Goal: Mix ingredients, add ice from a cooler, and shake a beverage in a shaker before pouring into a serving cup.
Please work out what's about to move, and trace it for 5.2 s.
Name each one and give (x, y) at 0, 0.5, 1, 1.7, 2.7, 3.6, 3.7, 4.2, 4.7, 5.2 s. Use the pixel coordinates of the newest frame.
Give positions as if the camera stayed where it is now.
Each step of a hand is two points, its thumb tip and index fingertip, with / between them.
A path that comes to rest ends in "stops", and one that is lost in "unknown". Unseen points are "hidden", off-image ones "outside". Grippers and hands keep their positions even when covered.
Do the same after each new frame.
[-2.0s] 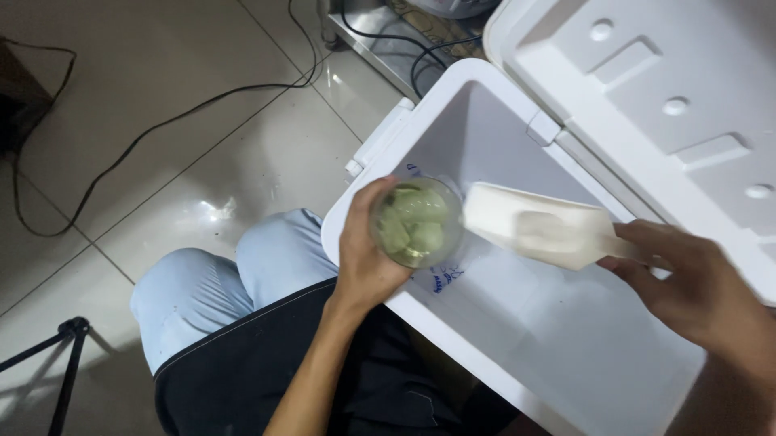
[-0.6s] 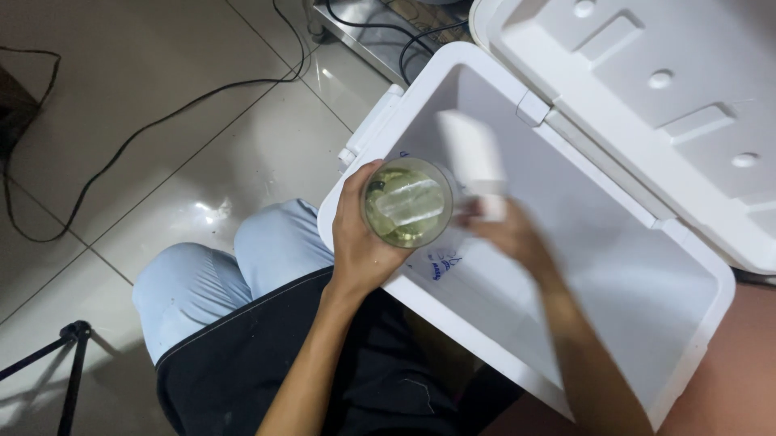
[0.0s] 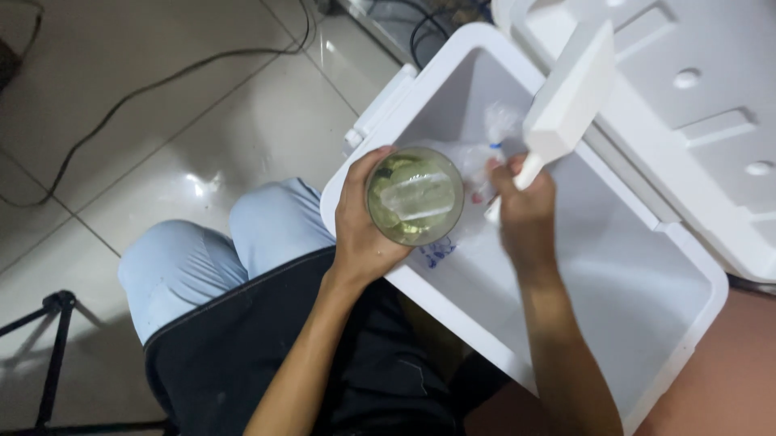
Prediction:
clear plastic shaker cup: (415, 196) (405, 200) (408, 196) (422, 182) (430, 203) (438, 212) (438, 213) (438, 212) (418, 197) (403, 187)
white ice scoop: (567, 99) (486, 258) hidden hidden (571, 215) (561, 246) (552, 255) (515, 232) (514, 245) (464, 177)
clear plastic ice bag: (475, 176) (461, 198) (462, 185) (474, 201) (445, 250) stops
left hand: (433, 222)/(383, 152) (430, 225)/(377, 152) (431, 222)/(376, 150) (442, 217)/(389, 141) (431, 228)/(400, 160) (417, 232)/(422, 171) (420, 230)/(420, 172) (415, 232)/(424, 173) (438, 237)/(393, 158) (427, 229)/(378, 149)
right hand: (494, 167)/(499, 176) (511, 275)/(528, 276) (419, 229)/(418, 219) (397, 209)/(397, 187) (614, 250)/(630, 212) (612, 289)/(624, 246) (603, 294)/(618, 254) (558, 267)/(556, 251) (537, 266)/(549, 250) (476, 201)/(477, 181)

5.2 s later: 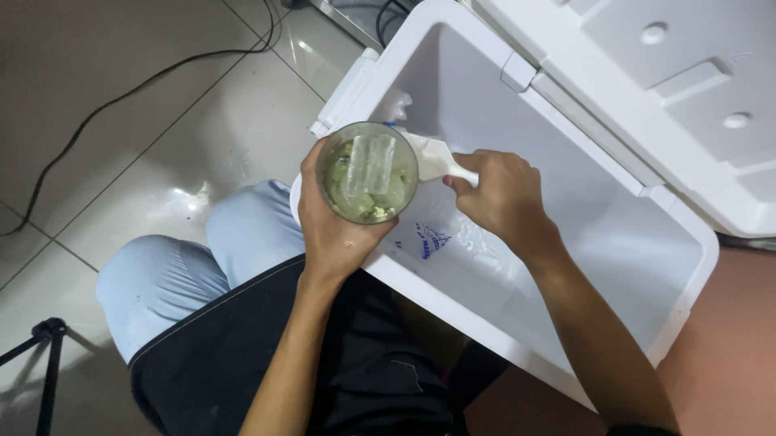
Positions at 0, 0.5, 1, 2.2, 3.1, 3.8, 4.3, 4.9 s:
clear plastic shaker cup: (367, 173) (358, 170) (367, 168) (370, 186) (371, 194) (402, 214) (397, 211) (392, 201)
white ice scoop: (434, 159) hidden hidden (493, 263) (479, 239) (494, 253) (475, 274) (476, 232)
clear plastic ice bag: (434, 218) (425, 158) (425, 150) (438, 198) stops
left hand: (398, 214)/(336, 136) (395, 206)/(330, 134) (396, 202)/(332, 132) (408, 219)/(339, 145) (403, 221)/(334, 149) (386, 238)/(374, 172) (396, 236)/(375, 168) (403, 238)/(363, 155)
right hand: (449, 182)/(449, 161) (403, 208)/(401, 207) (362, 169)/(358, 150) (528, 271)/(517, 262) (506, 253)/(507, 251) (572, 244)/(577, 233) (593, 270)/(598, 265) (537, 252)/(525, 235)

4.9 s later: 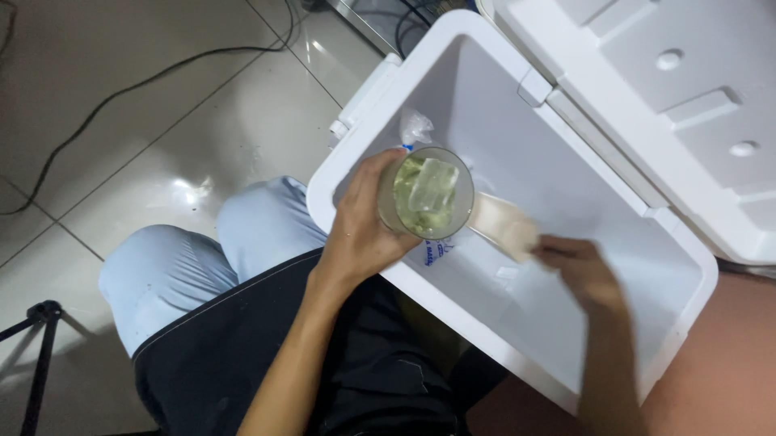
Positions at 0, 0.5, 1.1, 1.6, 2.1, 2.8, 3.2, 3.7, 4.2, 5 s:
clear plastic shaker cup: (426, 194) (436, 177) hidden hidden hidden hidden hidden hidden hidden hidden
white ice scoop: (503, 226) (488, 237) hidden hidden hidden hidden hidden hidden hidden hidden
white cooler lid: (661, 87) (661, 87) (697, 232) (541, 237) hidden hidden hidden hidden hidden hidden
left hand: (432, 230)/(403, 150) (441, 229)/(414, 132) outside/(538, 369) unknown
right hand: (546, 256)/(535, 240) (616, 185)/(622, 168) (670, 347)/(721, 313) (481, 353)/(480, 326) unknown

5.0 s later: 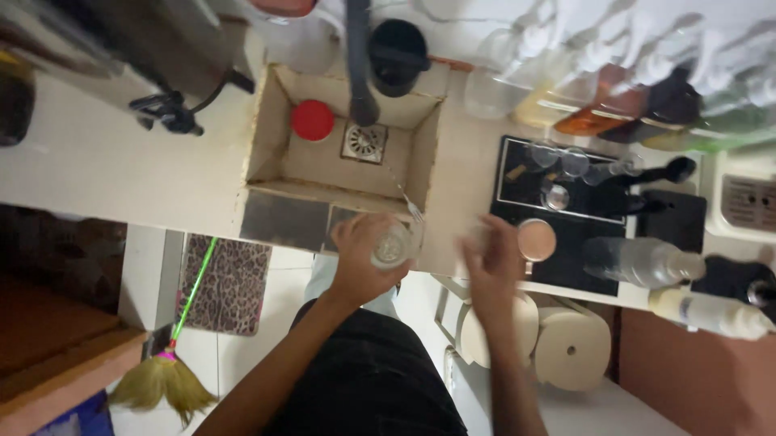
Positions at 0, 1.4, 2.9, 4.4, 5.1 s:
clear plastic shaker cup: (386, 245) (383, 239) (399, 251) (400, 239) (408, 243)
clear domed shaker lid: (390, 242) (384, 233) (421, 246) (379, 209) (394, 239)
small clear shaker cap: (477, 239) (413, 191) (445, 248) (367, 192) (390, 240)
left hand: (412, 267)/(397, 222) (397, 261)/(381, 207) (432, 292)/(395, 205) (404, 253)/(380, 213) (403, 255)/(380, 214)
right hand: (464, 245)/(480, 221) (413, 200)/(425, 182) (435, 259)/(448, 229) (362, 202)/(372, 176) (375, 252)/(381, 223)

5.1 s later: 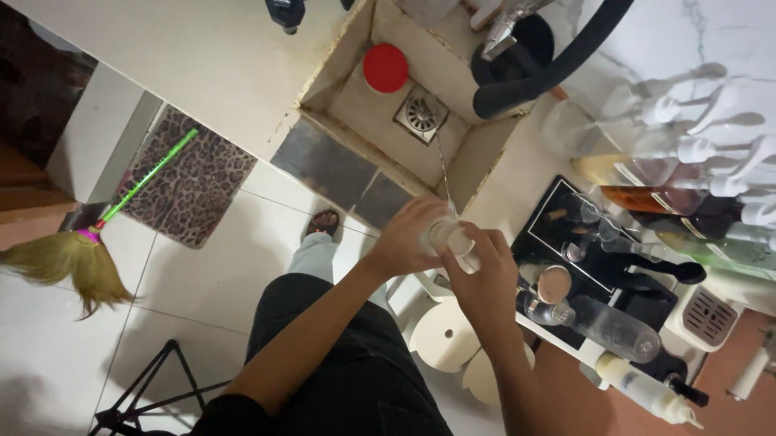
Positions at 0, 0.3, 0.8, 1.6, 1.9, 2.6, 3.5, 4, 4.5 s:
clear plastic shaker cup: (436, 239) (431, 241) (410, 220) (410, 220) (410, 220) (410, 220) (418, 226) (435, 234) (407, 229)
clear domed shaker lid: (446, 239) (438, 236) hidden hidden hidden (452, 232) (469, 233) (482, 233) (435, 207)
small clear shaker cap: (462, 246) (448, 237) hidden hidden hidden hidden hidden (517, 224) (454, 173)
left hand: (451, 258)/(445, 209) (444, 254)/(449, 206) (496, 235)/(481, 200) (488, 229)/(472, 216) (485, 227)/(472, 211) (466, 196)/(467, 193) (484, 236)/(481, 228) (448, 287)/(418, 214) (440, 305)/(381, 261)
right hand: (441, 251)/(459, 225) (433, 244)/(455, 221) (472, 297)/(491, 280) (653, 365)/(673, 379) (691, 369)/(726, 367) (658, 346)/(709, 348) (378, 243)/(411, 214) (424, 275)/(454, 225) (416, 281)/(468, 148)

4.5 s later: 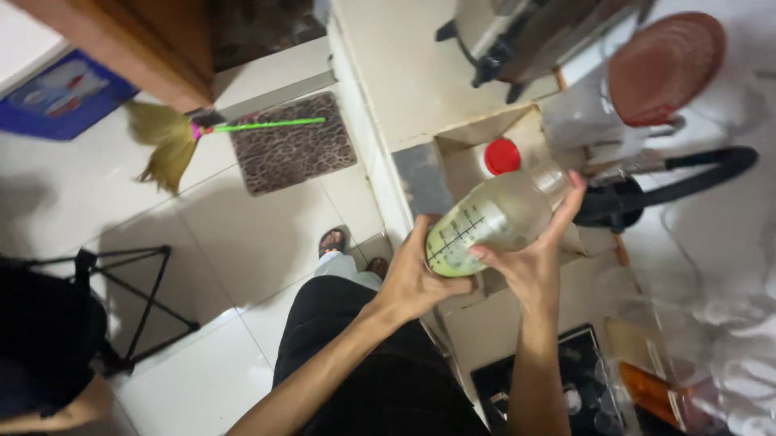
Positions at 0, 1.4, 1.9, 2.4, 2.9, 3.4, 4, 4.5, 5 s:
clear plastic shaker cup: (470, 233) (392, 255) (404, 229) (397, 159) (370, 278) (387, 203) (430, 184) (399, 215) (413, 163)
clear domed shaker lid: (524, 201) (396, 182) (424, 171) (440, 95) (369, 187) (399, 130) (441, 131) (413, 140) (446, 119)
small clear shaker cap: (554, 184) (406, 157) (442, 153) (470, 79) (374, 152) (410, 108) (417, 113) (424, 118) (471, 116)
left hand: (471, 286)/(449, 226) (297, 236)/(267, 187) (255, 225)/(231, 189) (266, 219)/(244, 183) (265, 221)/(244, 189) (275, 228)/(257, 197) (263, 223)/(246, 201) (283, 226)/(267, 203) (291, 220)/(274, 195)
right hand: (471, 249)/(571, 177) (407, 197)/(400, 163) (434, 182)/(422, 175) (407, 157)/(408, 137) (420, 160)/(404, 149) (429, 150)/(391, 142) (473, 152)/(418, 142) (418, 158)/(388, 133) (450, 128)/(433, 124)

